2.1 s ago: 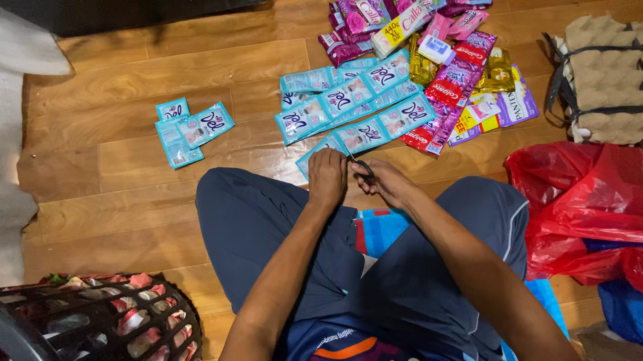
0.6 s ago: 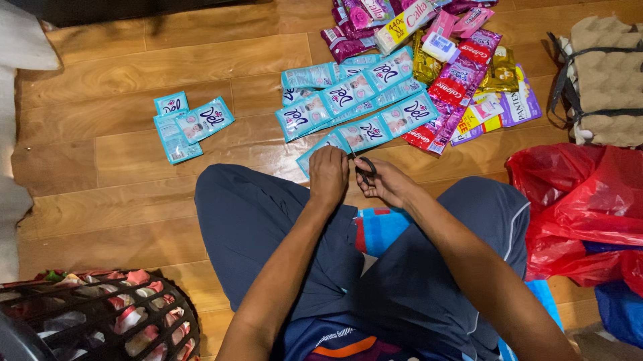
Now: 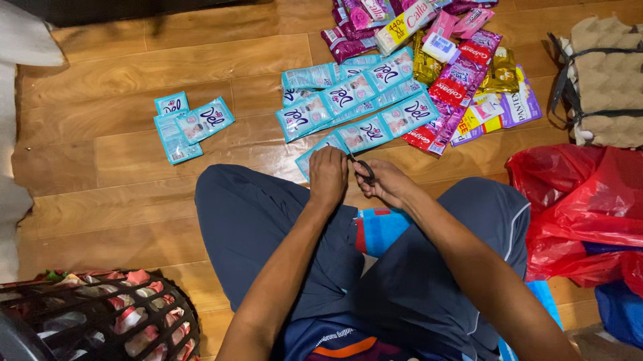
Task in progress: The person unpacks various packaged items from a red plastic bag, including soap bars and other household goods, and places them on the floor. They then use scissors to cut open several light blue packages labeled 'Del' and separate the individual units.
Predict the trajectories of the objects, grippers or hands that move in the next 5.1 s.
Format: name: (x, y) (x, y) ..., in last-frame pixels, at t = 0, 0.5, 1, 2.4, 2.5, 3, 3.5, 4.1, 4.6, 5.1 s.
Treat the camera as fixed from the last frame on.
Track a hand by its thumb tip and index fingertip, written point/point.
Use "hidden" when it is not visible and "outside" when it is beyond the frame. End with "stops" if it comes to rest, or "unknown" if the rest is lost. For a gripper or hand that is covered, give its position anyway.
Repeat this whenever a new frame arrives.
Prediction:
black-handled scissors: (362, 167) (364, 166) (365, 166) (368, 160) (369, 159) (370, 155) (364, 156) (362, 148) (412, 138) (414, 141)
light blue Del sachet: (320, 155) (323, 156) (323, 156) (331, 156) (333, 155) (331, 157) (330, 157) (331, 166) (240, 90) (231, 117)
light blue Del sachet: (364, 133) (368, 134) (368, 134) (377, 135) (378, 134) (377, 133) (374, 133) stops
left hand: (344, 158)/(342, 156) (349, 158)/(347, 158) (349, 159)/(347, 158) (356, 165)/(354, 161) (357, 165)/(355, 161) (355, 165)/(352, 161) (353, 164)/(350, 162) (355, 171)/(351, 167) (238, 100)/(231, 101) (344, 123)/(342, 117)
right hand: (357, 163)/(363, 173) (360, 160)/(365, 171) (358, 160)/(365, 171) (361, 155)/(371, 163) (362, 153)/(369, 162) (361, 149)/(366, 164) (355, 153)/(361, 160) (353, 142)/(360, 153) (406, 129)/(410, 131) (411, 132)/(408, 138)

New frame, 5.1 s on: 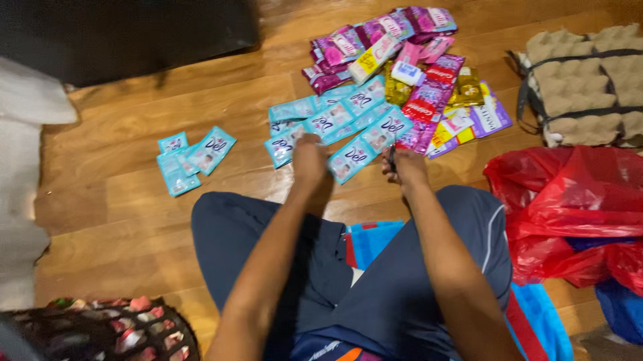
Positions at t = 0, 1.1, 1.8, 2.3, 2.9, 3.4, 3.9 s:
black-handled scissors: (392, 158) (378, 161) (383, 155) (409, 135) (429, 165) (430, 159) (438, 159)
light blue Del sachet: (351, 159) (360, 152) (353, 179) (369, 181) (347, 174) (352, 178) (355, 181)
light blue Del sachet: (387, 129) (388, 144) (369, 138) (372, 121) (365, 87) (383, 87) (396, 86)
left hand: (323, 148)/(320, 142) (348, 163)/(347, 156) (338, 157)/(333, 147) (361, 164)/(357, 125) (340, 157)/(348, 86) (349, 159)/(364, 83) (352, 164)/(375, 84)
right hand: (388, 150)/(386, 156) (376, 154)/(385, 155) (375, 152)/(381, 139) (398, 131)/(408, 118) (420, 182)/(414, 165) (418, 179)/(407, 157) (427, 183)/(416, 162)

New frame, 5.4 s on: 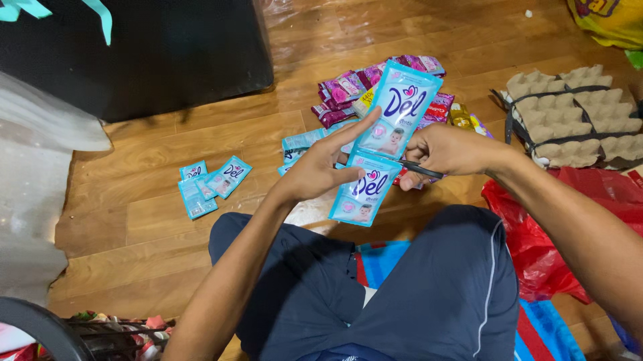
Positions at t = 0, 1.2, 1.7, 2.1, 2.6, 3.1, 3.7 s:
black-handled scissors: (414, 167) (409, 169) (404, 168) (368, 162) (295, 177) (355, 178) (373, 185)
light blue Del sachet: (365, 189) (364, 191) (359, 195) (282, 175) (199, 198) (215, 197) (215, 197)
light blue Del sachet: (399, 109) (399, 111) (395, 113) (291, 107) (185, 174) (188, 148) (188, 148)
strip of light blue Del sachets: (342, 146) (342, 146) (342, 146) (342, 146) (342, 146) (342, 146) (333, 125)
left hand: (361, 181)/(380, 110) (364, 184)/(383, 113) (362, 184)/(378, 113) (291, 163)/(281, 107) (190, 197)/(181, 187) (275, 177)/(272, 167) (326, 183)/(326, 177)
right hand: (403, 189)/(425, 175) (398, 190)/(418, 185) (391, 192)/(412, 186) (357, 181)/(359, 164) (285, 189)/(293, 179) (342, 185)/(352, 185) (360, 178)/(361, 182)

